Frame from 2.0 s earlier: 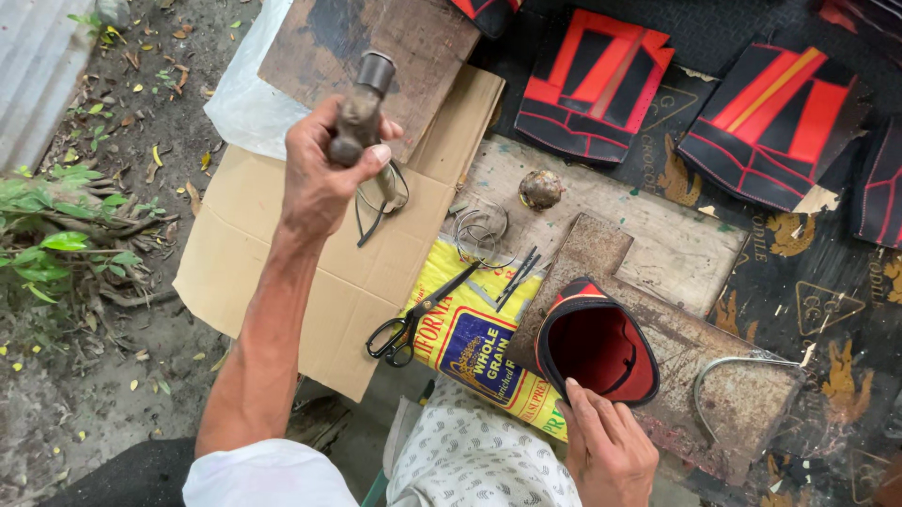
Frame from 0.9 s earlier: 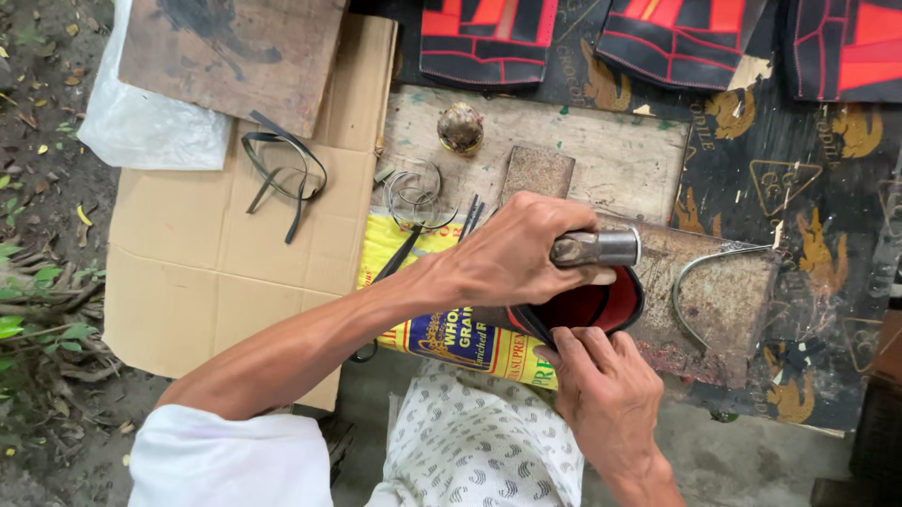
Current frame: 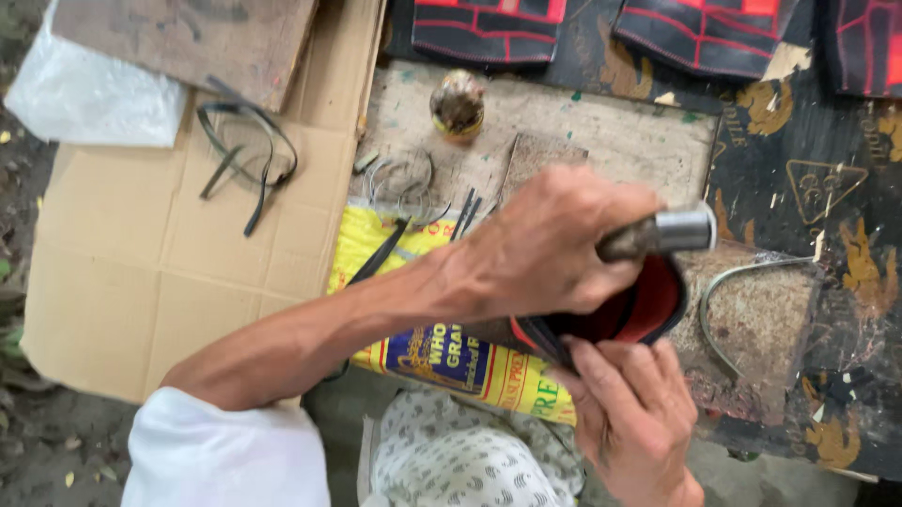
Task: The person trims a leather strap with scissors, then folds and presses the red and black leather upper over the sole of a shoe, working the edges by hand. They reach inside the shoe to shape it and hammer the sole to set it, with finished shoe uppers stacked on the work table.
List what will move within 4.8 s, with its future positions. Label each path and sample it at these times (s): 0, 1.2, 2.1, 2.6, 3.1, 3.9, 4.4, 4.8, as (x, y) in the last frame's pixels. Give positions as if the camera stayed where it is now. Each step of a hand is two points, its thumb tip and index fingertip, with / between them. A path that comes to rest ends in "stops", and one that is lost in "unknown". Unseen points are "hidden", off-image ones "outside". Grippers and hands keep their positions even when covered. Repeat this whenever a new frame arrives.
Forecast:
metal ball-peen hammer: (645, 237) (634, 307) (630, 271) (649, 238) (658, 218) (638, 180) (628, 191) (651, 206)
red and black zippered leather upper: (613, 310) (611, 275) (577, 206) (598, 244) (601, 260) (594, 258) (595, 262) (599, 269)
left hand: (635, 260)/(640, 229) (629, 335)/(626, 308) (623, 294)/(596, 277) (626, 273)/(614, 250) (630, 236)/(621, 220) (618, 203)/(616, 182) (614, 209)/(607, 194) (630, 239)/(626, 209)
right hand: (564, 367)/(578, 338) (559, 355)/(611, 351) (575, 313)/(604, 310) (580, 312)/(615, 302) (587, 313)/(597, 292) (574, 313)/(585, 287) (581, 304)/(590, 280) (590, 302)/(601, 280)

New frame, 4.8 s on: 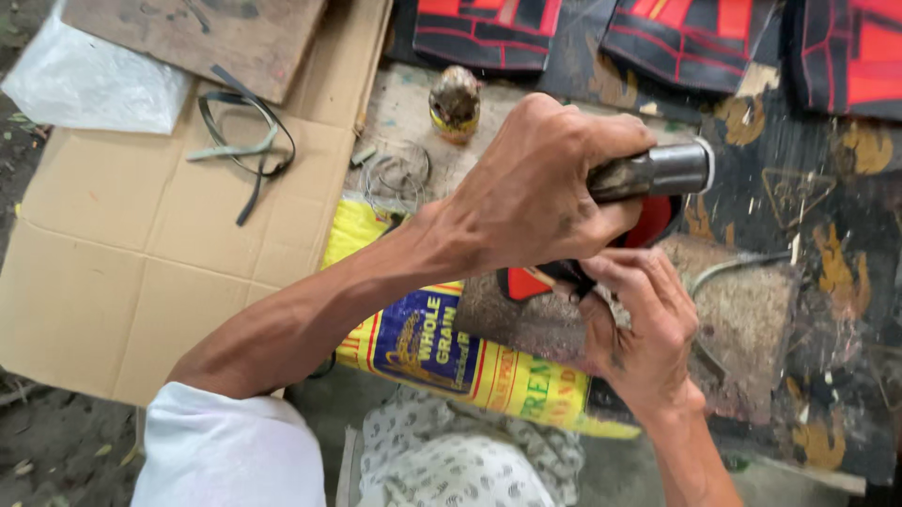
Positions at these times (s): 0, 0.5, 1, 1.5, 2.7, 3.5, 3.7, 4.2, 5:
metal ball-peen hammer: (643, 172) (640, 209) (635, 235) (629, 237) (605, 211) outside (479, 377) hidden hidden
red and black zippered leather upper: (592, 246) (589, 215) (575, 197) (586, 196) (557, 224) (511, 241) (547, 226) (531, 279) (531, 280)
left hand: (623, 205)/(618, 175) (625, 242)/(616, 219) (632, 276)/(605, 250) (645, 263)/(628, 232) (556, 224)/(570, 207) unknown
right hand: (583, 281)/(594, 255) (572, 278)/(610, 268) (566, 289)/(611, 283) (579, 285)/(619, 270) (620, 178)/(616, 148) (568, 299)/(570, 237) (594, 291)/(605, 228) (541, 377)/(571, 299) (540, 267)/(582, 155)

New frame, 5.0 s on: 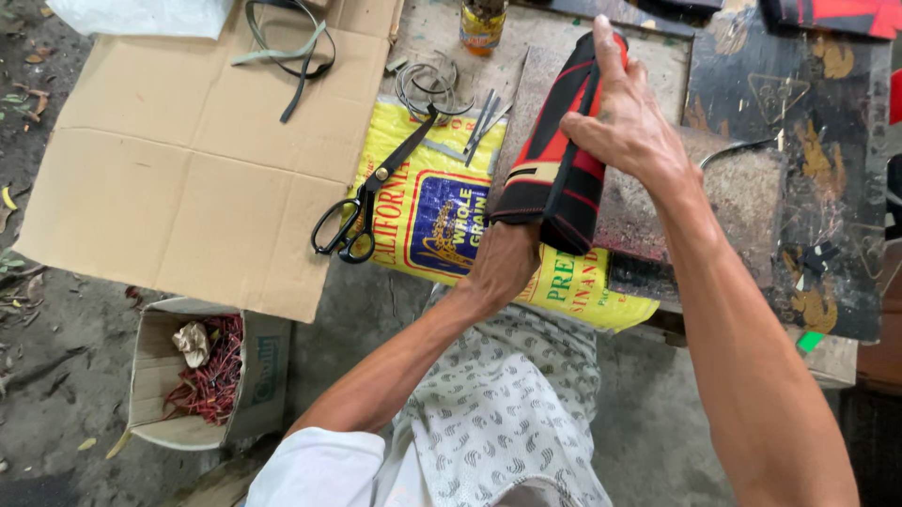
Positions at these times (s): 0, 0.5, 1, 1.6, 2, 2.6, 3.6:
metal ball-peen hammer: hidden hidden (502, 215) (493, 233) (488, 234) (484, 228) (525, 243)
red and black zippered leather upper: (561, 148) (557, 130) (556, 134) (550, 128) (542, 128) (540, 131) (579, 138)
left hand: (533, 238)/(536, 234) (518, 216)/(520, 205) (495, 240)/(504, 202) (469, 278)/(471, 236) (461, 284)/(465, 239) (493, 247)/(500, 215) (536, 213)/(544, 228)
right hand: (570, 130)/(608, 19) (536, 126)/(599, 14) (541, 126)/(608, 14) (535, 116)/(593, 8) (532, 119)/(582, 6) (529, 129)/(578, 13) (642, 105)/(682, 55)

